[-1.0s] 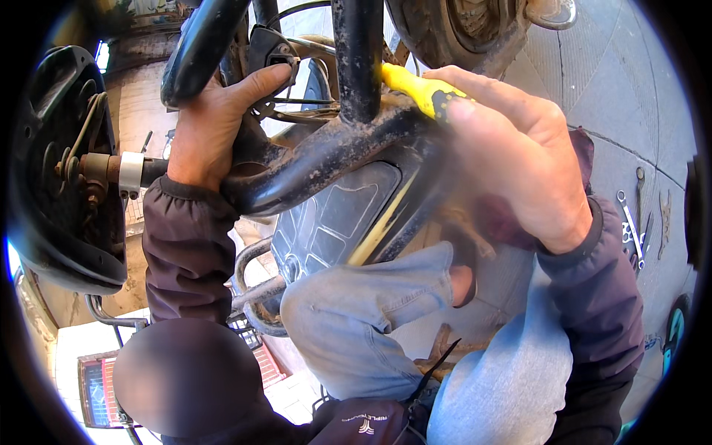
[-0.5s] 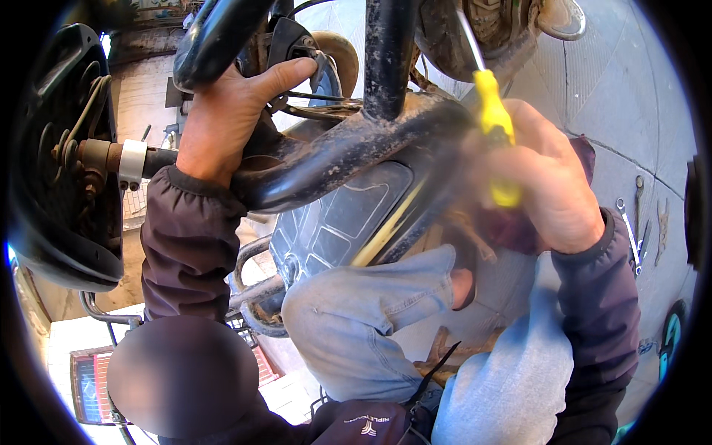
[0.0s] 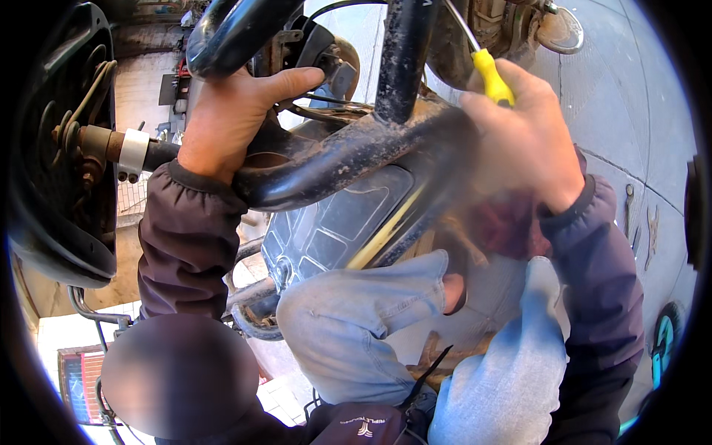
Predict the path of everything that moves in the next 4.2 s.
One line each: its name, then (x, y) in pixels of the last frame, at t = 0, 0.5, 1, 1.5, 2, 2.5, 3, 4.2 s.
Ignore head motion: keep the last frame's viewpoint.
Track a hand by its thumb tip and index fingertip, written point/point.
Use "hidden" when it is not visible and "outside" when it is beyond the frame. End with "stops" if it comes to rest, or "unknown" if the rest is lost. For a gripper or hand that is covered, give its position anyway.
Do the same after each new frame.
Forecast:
yellow-handled screwdriver: (485, 65) (492, 83) (494, 93) (549, 159) (537, 167) (531, 172) stops
left hand: (318, 75)/(298, 44) (310, 64)/(291, 24) (301, 56)/(292, 28) (299, 69)/(289, 32) (307, 62)/(307, 31) (309, 66)/(299, 31) (293, 61)/(283, 44) (277, 63)/(266, 44)
right hand: (473, 98)/(479, 85) (483, 93)/(491, 92) (478, 99)/(489, 101) (514, 163)/(513, 158) (546, 189)/(551, 190) (418, 51)/(407, 62) (323, 38)/(306, 36) (300, 49)/(299, 40)

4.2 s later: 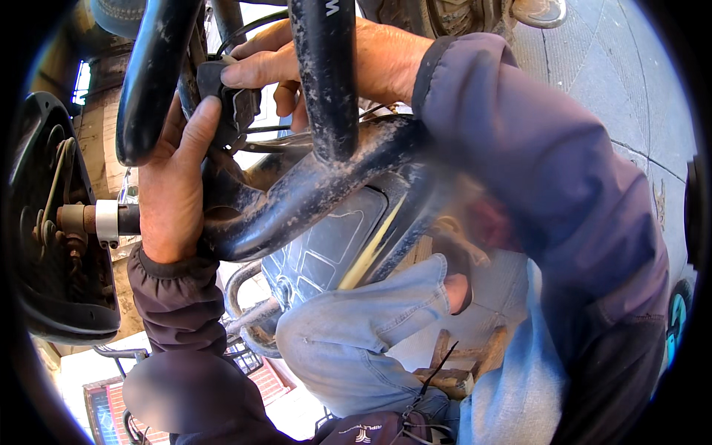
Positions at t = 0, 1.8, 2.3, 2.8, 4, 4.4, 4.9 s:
left hand: (217, 106)/(209, 83) (248, 94)/(223, 53) (258, 77)/(240, 62) (258, 66)/(242, 57) (272, 79)/(256, 60) (249, 97)/(239, 62) (241, 94)/(232, 57)
right hand: (231, 91)/(243, 70) (255, 128)/(255, 85) (262, 66)/(279, 61) (277, 59)/(289, 58) (312, 136)/(297, 146) (428, 119)/(408, 157) (347, 38)/(341, 51)

